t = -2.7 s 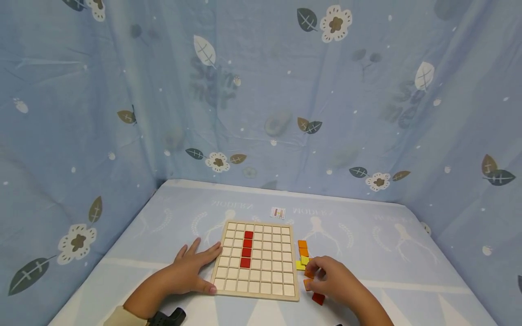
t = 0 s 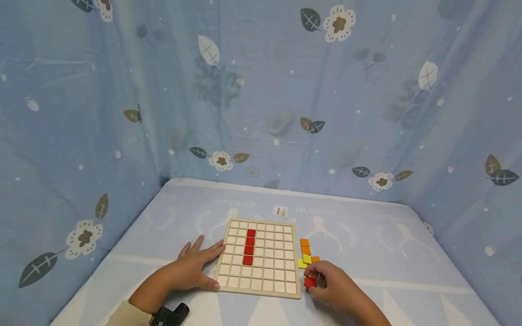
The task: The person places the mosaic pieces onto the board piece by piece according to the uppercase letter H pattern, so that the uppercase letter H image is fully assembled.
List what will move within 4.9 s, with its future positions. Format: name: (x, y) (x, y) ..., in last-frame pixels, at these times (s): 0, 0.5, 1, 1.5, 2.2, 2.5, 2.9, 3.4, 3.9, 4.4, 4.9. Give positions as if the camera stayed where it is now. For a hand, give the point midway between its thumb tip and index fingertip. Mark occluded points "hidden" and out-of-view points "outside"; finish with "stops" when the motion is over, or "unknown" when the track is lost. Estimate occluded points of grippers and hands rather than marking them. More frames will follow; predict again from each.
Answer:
red square mosaic tile: (310, 282) (282, 271) (257, 265) (248, 265) (247, 270) stops
right hand: (306, 286) (279, 275) (252, 269) (244, 269) (242, 273) (240, 273) (240, 274) (241, 274) (246, 267) (267, 255) (290, 255)

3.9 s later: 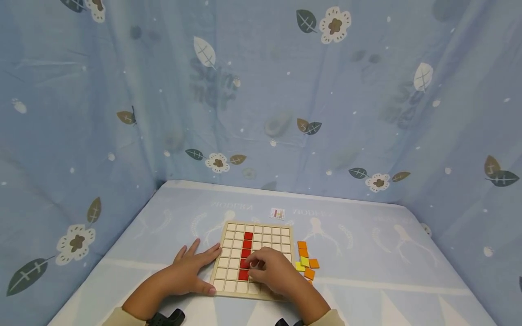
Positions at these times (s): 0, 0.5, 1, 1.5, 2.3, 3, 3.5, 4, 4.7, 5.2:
yellow square mosaic tile: (304, 262) (304, 262) (304, 261) (305, 261) (304, 262) (298, 259) (285, 252) (271, 248) (257, 252) (255, 254)
right hand: (244, 271) (265, 258) (288, 257) (299, 263) (298, 264) (292, 261) (279, 255) (265, 250) (253, 255) (251, 256)

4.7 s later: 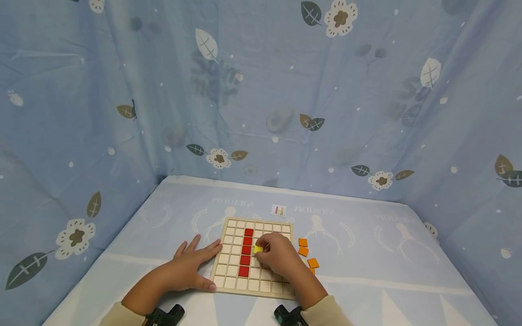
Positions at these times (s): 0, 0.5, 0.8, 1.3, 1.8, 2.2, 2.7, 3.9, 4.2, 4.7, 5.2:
yellow square mosaic tile: (302, 263) (302, 263) (302, 263) (302, 263) (302, 263) hidden hidden (303, 262) (303, 262) (304, 260) (295, 255)
right hand: (253, 252) (252, 254) (253, 253) (253, 253) (253, 251) (267, 246) (289, 259) (299, 264) (299, 265) (300, 264) (291, 256)

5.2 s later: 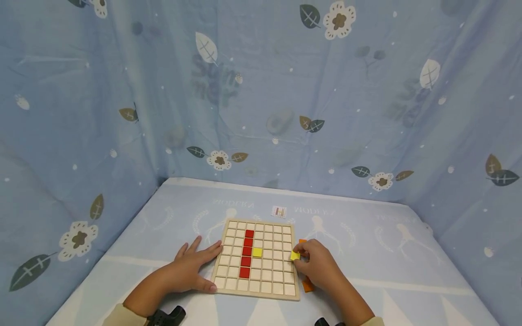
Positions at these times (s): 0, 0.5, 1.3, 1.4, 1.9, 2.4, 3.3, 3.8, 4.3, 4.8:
yellow square mosaic tile: (295, 256) (274, 250) (267, 252) stops
right hand: (291, 258) (270, 251) (264, 254) (264, 254) (263, 254) (261, 254) (275, 242) (297, 240) (301, 244) (302, 244)

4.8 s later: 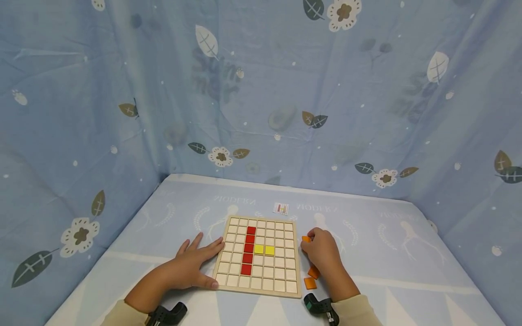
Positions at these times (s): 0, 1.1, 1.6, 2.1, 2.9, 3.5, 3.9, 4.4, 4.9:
orange square mosaic tile: (307, 239) (282, 231) stops
right hand: (304, 242) (279, 230) (275, 232) (274, 233) (275, 231) (298, 243) (304, 250) stops

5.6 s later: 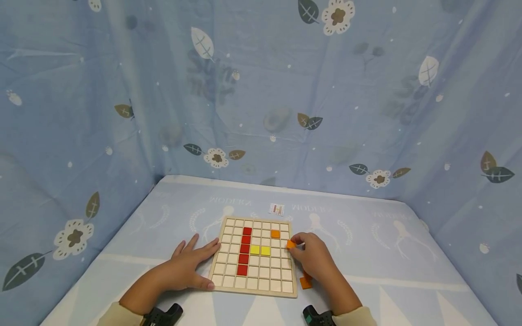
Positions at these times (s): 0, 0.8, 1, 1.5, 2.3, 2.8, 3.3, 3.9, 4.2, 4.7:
orange square mosaic tile: (291, 244) (275, 241) stops
right hand: (287, 246) (272, 243) (273, 243) (274, 245) (278, 243) (292, 255) (301, 266) (309, 265) stops

